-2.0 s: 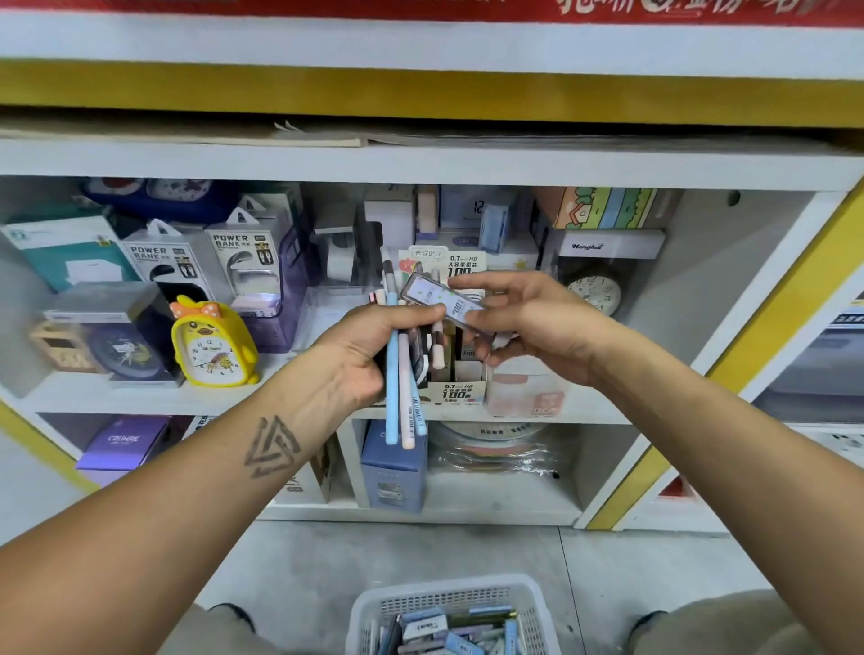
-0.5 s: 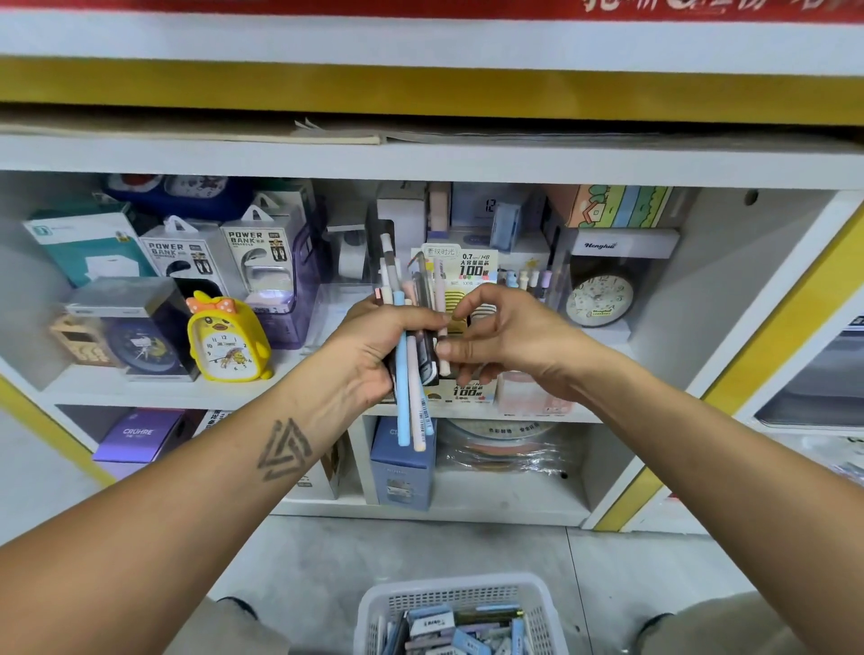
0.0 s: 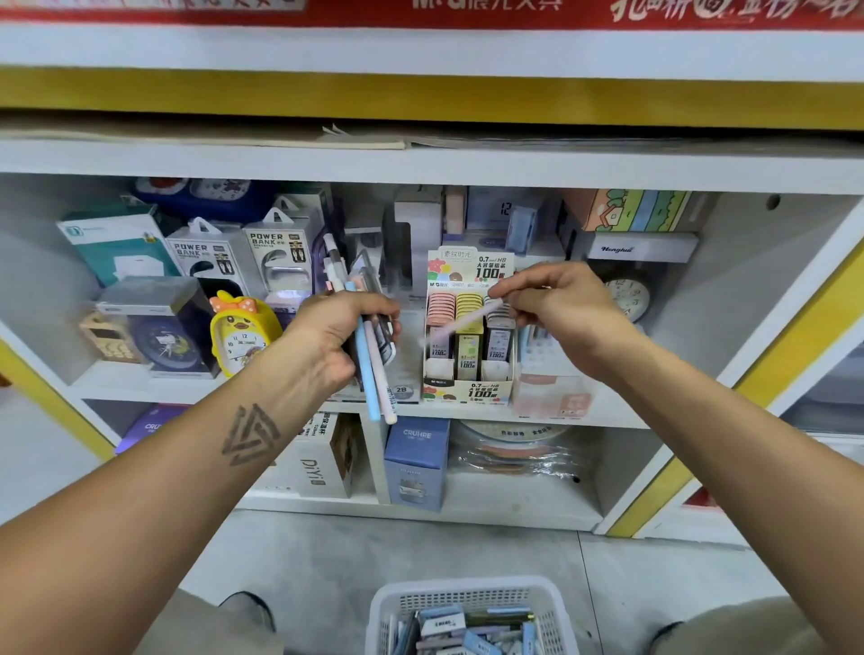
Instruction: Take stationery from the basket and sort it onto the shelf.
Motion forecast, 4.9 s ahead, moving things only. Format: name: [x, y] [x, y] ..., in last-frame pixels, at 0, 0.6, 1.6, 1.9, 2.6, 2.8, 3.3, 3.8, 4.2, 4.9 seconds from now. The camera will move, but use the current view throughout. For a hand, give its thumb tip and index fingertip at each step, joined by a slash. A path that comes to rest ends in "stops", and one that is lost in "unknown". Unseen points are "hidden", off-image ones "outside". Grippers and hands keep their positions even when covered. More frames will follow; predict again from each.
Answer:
bunch of pastel pens and stationery: [367, 348] [437, 369] [458, 380] [447, 377] [367, 370] [324, 358] [257, 378] [228, 388] [229, 386] [313, 375]
pale pink pen: [463, 321] [560, 298] hidden hidden hidden hidden hidden hidden hidden hidden
white eraser: hidden hidden [509, 319] [501, 332] [439, 325] [407, 321] [376, 352] [331, 331] [338, 342] hidden
left hand: [400, 316]/[395, 309] [482, 345]/[480, 337] [514, 361]/[514, 350] [498, 353]/[509, 341] [401, 335]/[404, 335] [356, 325]/[358, 324] [292, 344]/[291, 339] [264, 350]/[263, 347] [269, 353]/[264, 349] [358, 337]/[364, 336]
right hand: [511, 299]/[495, 290] [570, 269]/[572, 256] [523, 291]/[516, 287] [515, 312]/[508, 298] [465, 331]/[456, 316] [429, 310]/[426, 301] [382, 320]/[370, 323] [342, 316]/[337, 307] [342, 331]/[339, 331] [338, 301]/[333, 314]

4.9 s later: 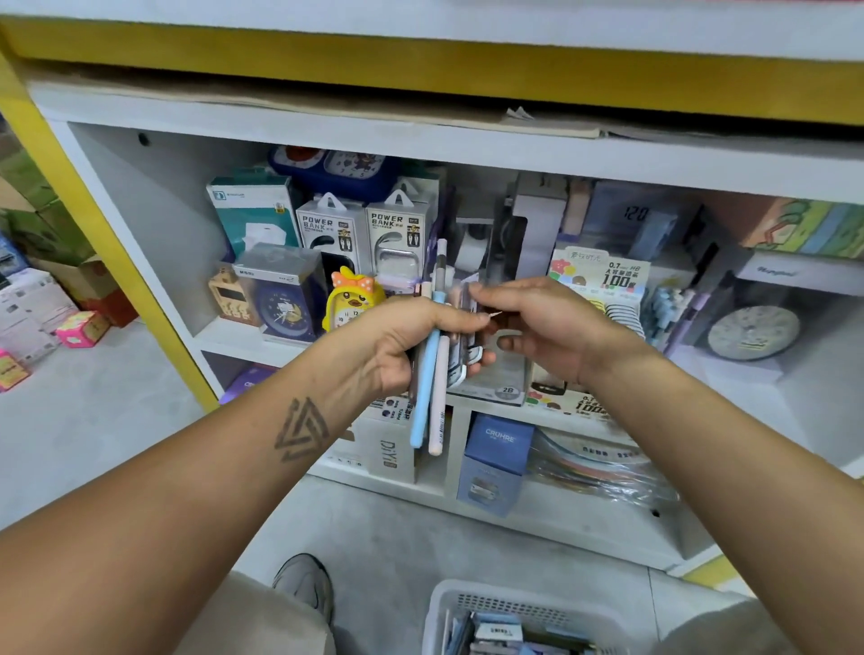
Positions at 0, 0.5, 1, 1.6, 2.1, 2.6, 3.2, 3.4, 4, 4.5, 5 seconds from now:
bunch of pastel pens and stationery: [436, 365] [507, 364] [540, 372] [551, 387] [553, 388] [546, 376] [540, 363] [541, 367] [542, 379] [544, 387] [491, 378]
dark pencil lead case with lilac label: [471, 327] [615, 284] [654, 348] [636, 353] [629, 366] [635, 378] hidden hidden hidden hidden hidden
dark pencil lead case with lilac label: [455, 344] hidden hidden [581, 368] [583, 372] [573, 359] [577, 335] [595, 323] [643, 360] [636, 375] [636, 375]
left hand: [487, 332]/[492, 333] [549, 336]/[551, 335] [583, 348]/[583, 345] [607, 357]/[600, 356] [608, 361]/[602, 359] [594, 342]/[588, 342] [566, 332]/[560, 324] [567, 342]/[574, 334] [585, 350]/[587, 352] [610, 354]/[609, 360] [537, 335]/[538, 341]
right hand: [467, 293]/[457, 305] [612, 263]/[592, 280] [660, 334]/[672, 310] [657, 330]/[651, 311] [635, 347]/[633, 330] [598, 333]/[617, 343] [596, 347]/[596, 358] [623, 325]/[618, 335] [639, 326]/[645, 314] [572, 314]/[583, 322] [587, 311]/[582, 302]

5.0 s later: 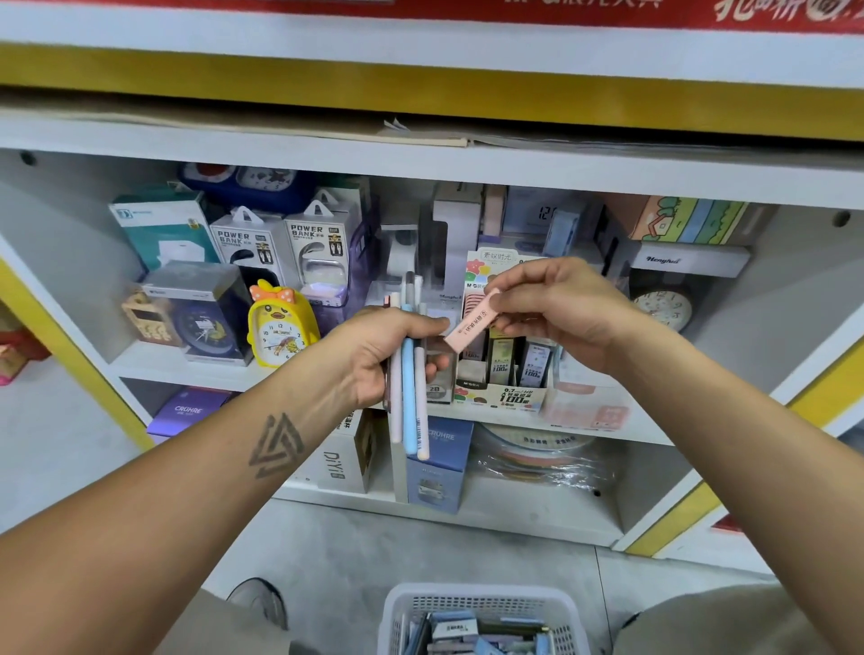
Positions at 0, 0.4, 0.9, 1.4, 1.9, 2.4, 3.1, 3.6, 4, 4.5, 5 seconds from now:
bunch of pastel pens and stationery: [409, 378] [348, 371] [330, 382] [356, 392] [390, 390] [347, 370] [280, 385] [280, 393] [292, 395] [368, 411] [449, 389]
pink eraser: [474, 321] [437, 351] [433, 373] [433, 375] [433, 375] [433, 375] [433, 375] [433, 375] [433, 375] hidden hidden
white eraser: hidden hidden hidden hidden [452, 309] [442, 337] [377, 307] [374, 330] hidden hidden hidden
grey pen: hidden hidden hidden hidden [417, 302] [356, 304] [277, 308] [286, 313] [300, 310] [435, 307] [566, 315]
left hand: [449, 333]/[451, 339] [380, 326]/[376, 327] [364, 337]/[365, 341] [402, 357]/[403, 353] [429, 354]/[441, 348] [374, 328]/[376, 323] [307, 347]/[312, 345] [308, 354]/[314, 347] [322, 355]/[328, 344] [425, 378]/[437, 366] [496, 353]/[498, 349]
right hand: [493, 307]/[489, 299] [444, 334]/[440, 330] [438, 344]/[431, 342] [414, 310]/[408, 310] [467, 296]/[465, 286] [458, 325]/[446, 313] [394, 298]/[389, 288] [382, 320]/[376, 318] [388, 321]/[359, 310] [459, 266]/[457, 259] [584, 251]/[586, 242]

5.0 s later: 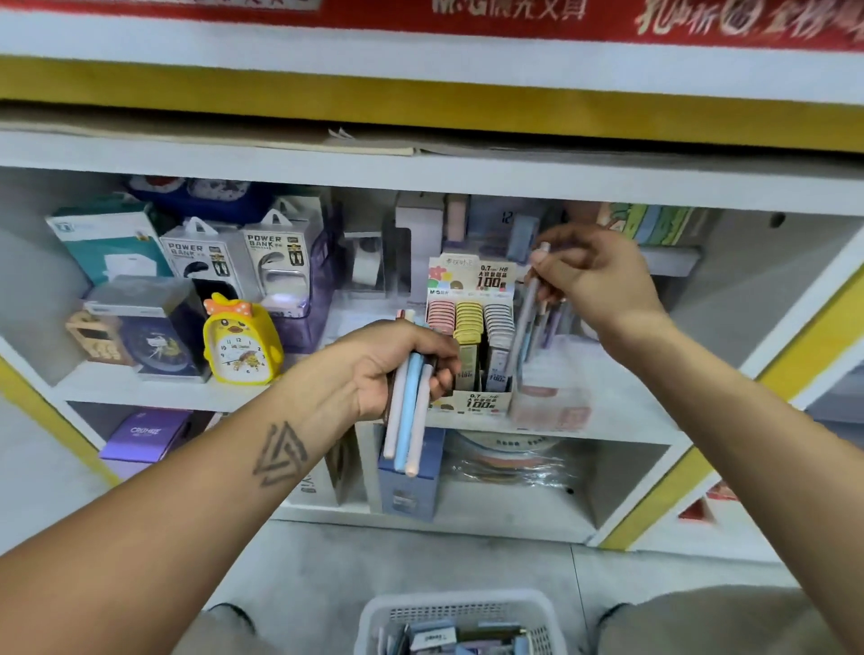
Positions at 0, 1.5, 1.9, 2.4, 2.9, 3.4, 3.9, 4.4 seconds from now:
bunch of pastel pens and stationery: [409, 398] [457, 400] [450, 396] [406, 366] [398, 353] [472, 382] [480, 392] [474, 380]
grey pen: [524, 319] [550, 318] hidden hidden hidden hidden hidden hidden
pale pink pen: hidden [469, 414] [463, 410] [428, 374] [429, 355] [572, 322] [548, 333] [540, 331]
left hand: [456, 360]/[457, 356] [499, 356]/[497, 352] [488, 348]/[486, 344] [416, 304]/[423, 308] [394, 299]/[414, 306] [487, 332]/[486, 334] [510, 334]/[503, 338] [499, 321]/[504, 328]
right hand: [538, 255]/[540, 246] [571, 295]/[567, 302] [568, 293]/[549, 271] [418, 368]/[418, 372] [441, 368]/[426, 323] [584, 290]/[589, 263] [556, 308]/[555, 295] [550, 308]/[538, 303]

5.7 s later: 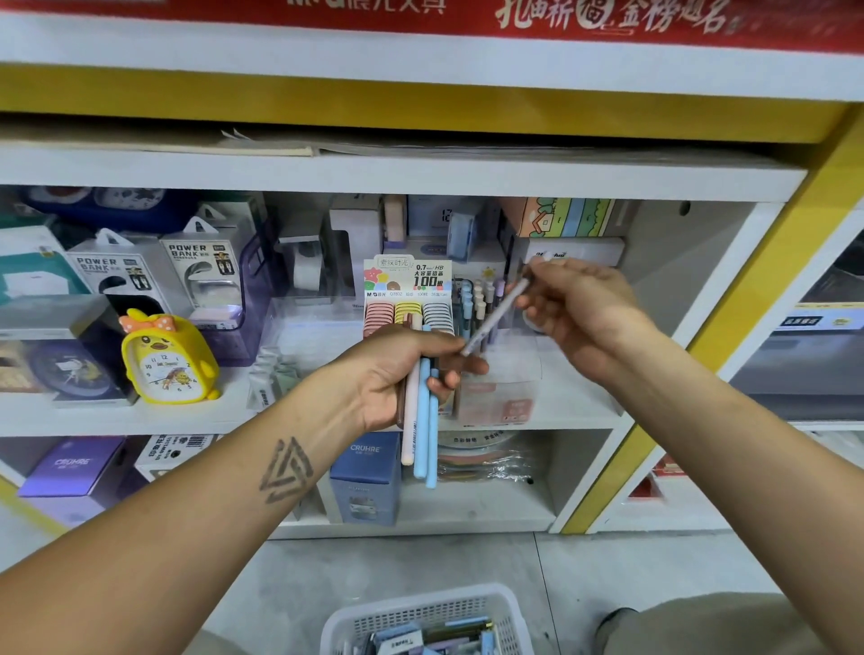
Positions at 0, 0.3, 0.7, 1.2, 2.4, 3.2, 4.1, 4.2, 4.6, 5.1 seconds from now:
bunch of pastel pens and stationery: [420, 405] [415, 404] [414, 401] [413, 388] [401, 372] [400, 367] [395, 374] [396, 374] [398, 366] [391, 354]
grey pen: [495, 316] [522, 321] [497, 325] [485, 327] hidden hidden hidden hidden hidden hidden
light blue pen: [421, 412] [419, 413] [418, 410] [418, 395] [498, 307] hidden hidden hidden hidden hidden
light blue pen: [433, 425] [429, 427] [429, 423] [432, 412] [417, 384] [423, 379] [478, 333] [477, 334] [466, 338] hidden
pale pink pen: [410, 398] [407, 400] [405, 398] [404, 388] [400, 383] [404, 381] [400, 384] [402, 385] [409, 378] [426, 359]
left hand: [466, 354]/[466, 357] [460, 340]/[437, 346] [444, 340]/[425, 341] [427, 310]/[414, 328] [405, 317]/[412, 320] [403, 305]/[412, 307] [417, 304]/[409, 331] [414, 307]/[409, 330] [403, 299]/[401, 321] [381, 256]/[407, 302]
right hand: [536, 266]/[529, 275] [536, 297]/[531, 285] [511, 301]/[505, 289] [491, 302]/[481, 297] [497, 295]/[491, 250] [438, 329]/[443, 319] [480, 316]/[486, 304] [478, 319]/[481, 309] [466, 321]/[464, 313] [426, 373]/[407, 304]

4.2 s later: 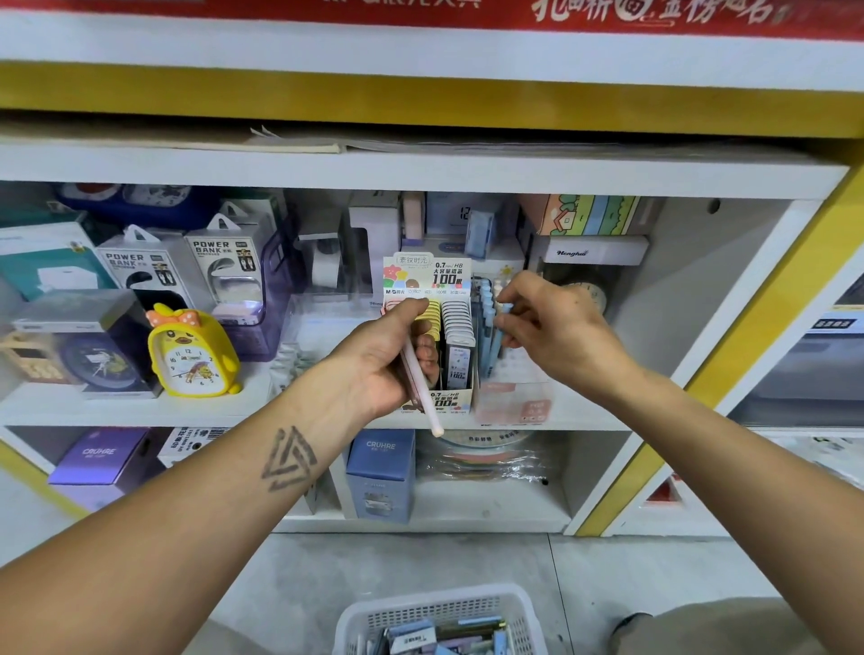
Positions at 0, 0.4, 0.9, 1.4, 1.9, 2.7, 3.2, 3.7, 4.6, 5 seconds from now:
bunch of pastel pens and stationery: [416, 371] [418, 364] [411, 351] [432, 362] hidden hidden hidden hidden hidden hidden
pale pink pen: [421, 382] [429, 376] [446, 357] [533, 320] [512, 324] [511, 332] [506, 336] hidden hidden hidden
green eraser: hidden hidden hidden [438, 354] [451, 347] [445, 343] [442, 340] [443, 344] [337, 321] [315, 346]
pink pencil lead case: hidden hidden hidden [431, 375] [426, 373] [417, 370] [414, 368] [408, 371] [245, 359] [247, 362]
left hand: [434, 305]/[429, 328] [424, 297]/[421, 319] [403, 254]/[427, 299] [444, 290]/[442, 324] [457, 342]/[469, 330] [442, 336]/[455, 326] [440, 333]/[446, 317] [440, 341]/[448, 320] [234, 305]/[277, 316] [230, 327]/[240, 314]
right hand: [498, 318]/[501, 307] [486, 319]/[484, 311] [447, 371]/[428, 302] [525, 325]/[529, 256] [519, 298]/[517, 280] [515, 312]/[515, 298] [511, 317]/[509, 304] [442, 323]/[439, 291] [354, 300]/[342, 290] [323, 331]/[321, 326]

